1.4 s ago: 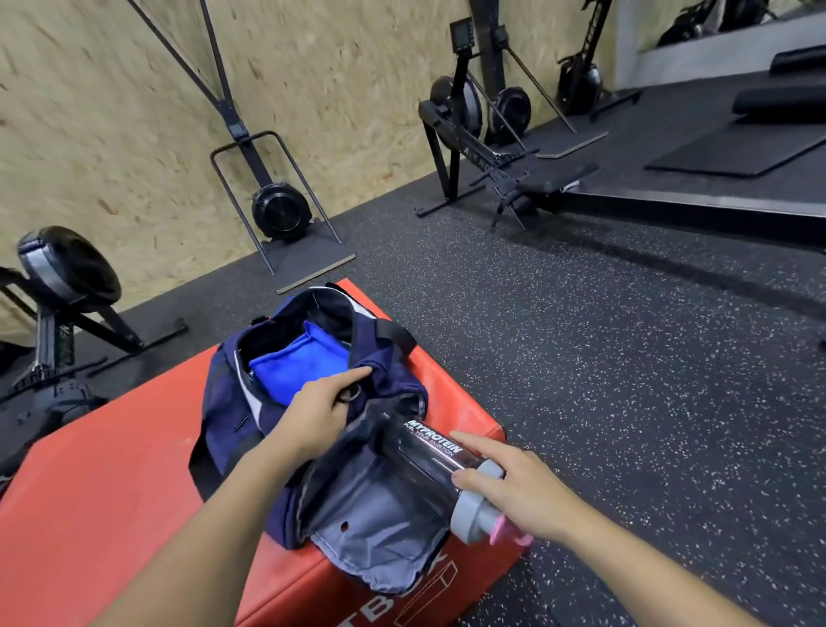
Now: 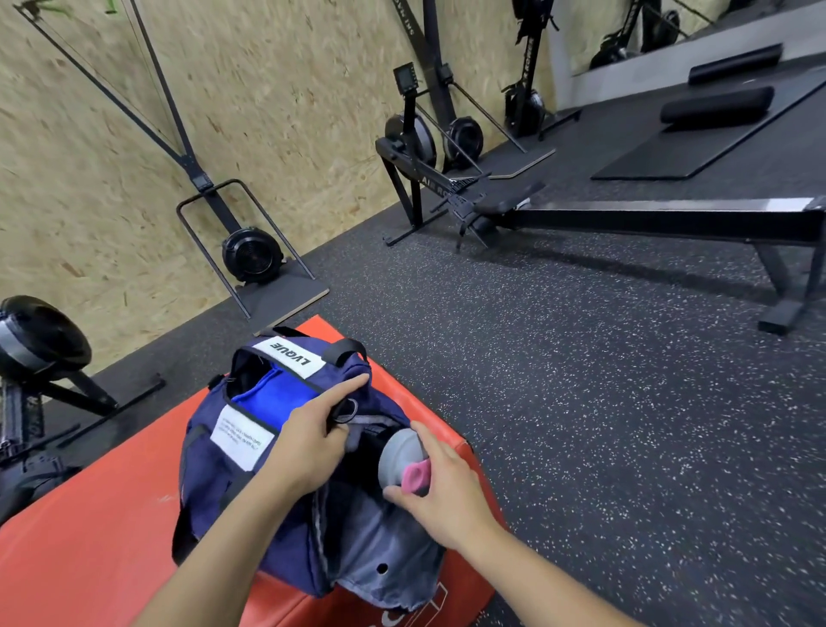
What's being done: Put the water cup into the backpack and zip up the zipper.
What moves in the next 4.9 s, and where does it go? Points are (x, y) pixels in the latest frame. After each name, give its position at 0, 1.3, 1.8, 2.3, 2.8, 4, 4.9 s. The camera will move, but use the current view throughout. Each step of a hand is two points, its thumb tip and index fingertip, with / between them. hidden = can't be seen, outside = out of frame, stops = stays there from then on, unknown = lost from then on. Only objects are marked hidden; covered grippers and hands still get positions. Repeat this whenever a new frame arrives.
shaker bottle with gray and pink lid: (400, 462) hidden (391, 433) (374, 440) (357, 448) hidden hidden
navy duffel bag: (290, 459) (297, 467) (278, 487) (251, 528) (255, 504) (117, 553) outside
left hand: (333, 429)/(368, 378) (352, 431)/(400, 389) (347, 431)/(356, 371) (263, 471)/(290, 390) (158, 488)/(169, 470) outside outside
right hand: (384, 488)/(414, 416) (397, 464)/(383, 440) (398, 400)/(387, 382) (297, 461)/(286, 414) (333, 407)/(309, 405) (241, 365)/(208, 374) outside

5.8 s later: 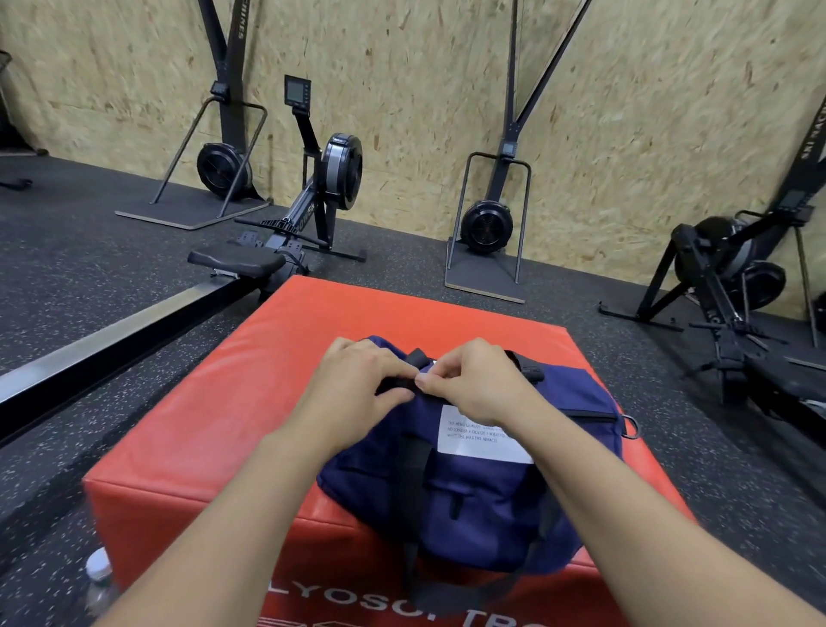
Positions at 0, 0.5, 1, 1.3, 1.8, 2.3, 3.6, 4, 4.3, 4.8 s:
navy duffel bag: (471, 459) (473, 458) (478, 454) (470, 445) (477, 447) (478, 446) (391, 422) (392, 424) (399, 419) (419, 421)
left hand: (412, 390)/(423, 378) (402, 385)/(408, 381) (483, 410)/(488, 402) (469, 400)/(472, 397) (556, 423)/(552, 412) (549, 414)/(543, 414) (336, 456)/(393, 411) (392, 436)/(408, 402) (422, 473)/(443, 416) (499, 433)/(488, 396)
right hand: (418, 375)/(432, 395) (490, 390)/(504, 413) (498, 398)/(513, 422) (552, 396)/(562, 418) (560, 409)/(577, 431) (630, 422)/(639, 437) (558, 447)/(545, 445) (528, 475)/(518, 478) (544, 463)/(523, 447) (488, 426)/(498, 403)

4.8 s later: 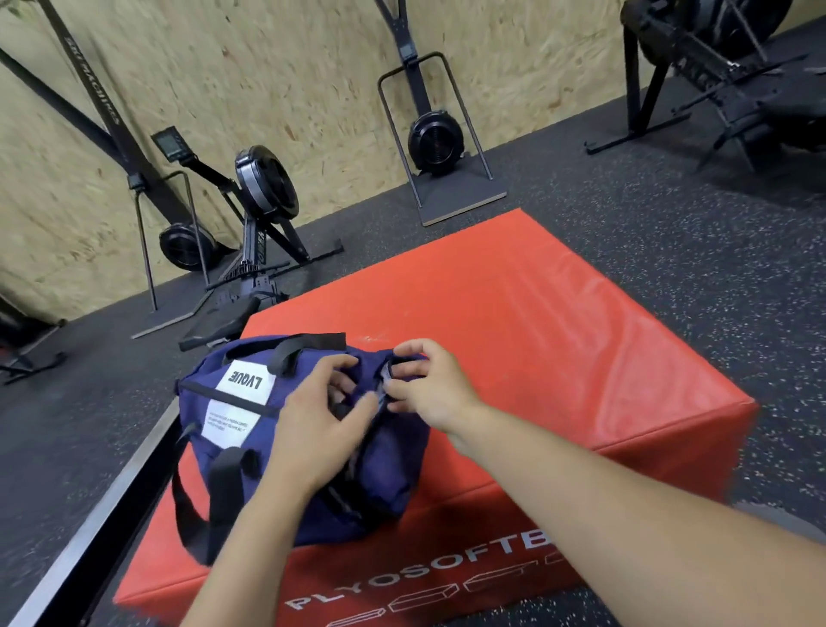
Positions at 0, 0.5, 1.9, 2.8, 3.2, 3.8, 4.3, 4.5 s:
navy duffel bag: (297, 433) (305, 429) (296, 434) (301, 451) (290, 452) (279, 457) (275, 460) (273, 463)
left hand: (376, 401)/(360, 368) (354, 397)/(365, 370) (327, 364)/(338, 355) (391, 438)/(385, 411) (363, 425)/(361, 411) (334, 486)/(326, 475) (344, 515)/(333, 505) (345, 525)/(335, 516)
right hand: (390, 390)/(393, 360) (432, 387)/(433, 368) (387, 360)/(385, 371) (377, 427)/(388, 426) (387, 414)/(363, 409) (369, 416)/(352, 409) (350, 439)/(344, 438) (355, 438)/(347, 437)

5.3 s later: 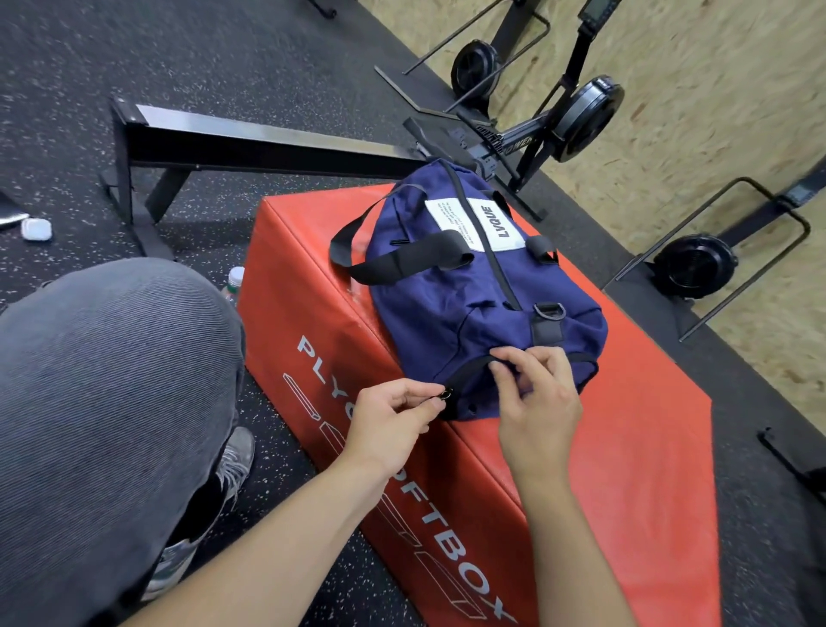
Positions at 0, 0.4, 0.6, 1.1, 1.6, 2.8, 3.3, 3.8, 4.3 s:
navy duffel bag: (478, 291) (476, 283) (473, 282) (471, 282) (484, 294) (557, 398) (541, 386) (592, 324) (585, 288)
left hand: (441, 403)/(444, 390) (437, 407)/(440, 396) (437, 407)/(439, 396) (412, 413)/(414, 400) (447, 357)/(447, 297) (506, 287)/(518, 242) (468, 328)/(507, 278) (559, 238)/(582, 190) (552, 231)/(568, 189)
right hand: (495, 361)/(493, 352) (477, 380)/(467, 360) (463, 387)/(453, 366) (459, 367)/(451, 355) (480, 400)/(467, 388) (674, 475)/(710, 433) (623, 472)/(674, 420) (678, 377)/(734, 340) (646, 324)/(683, 305)

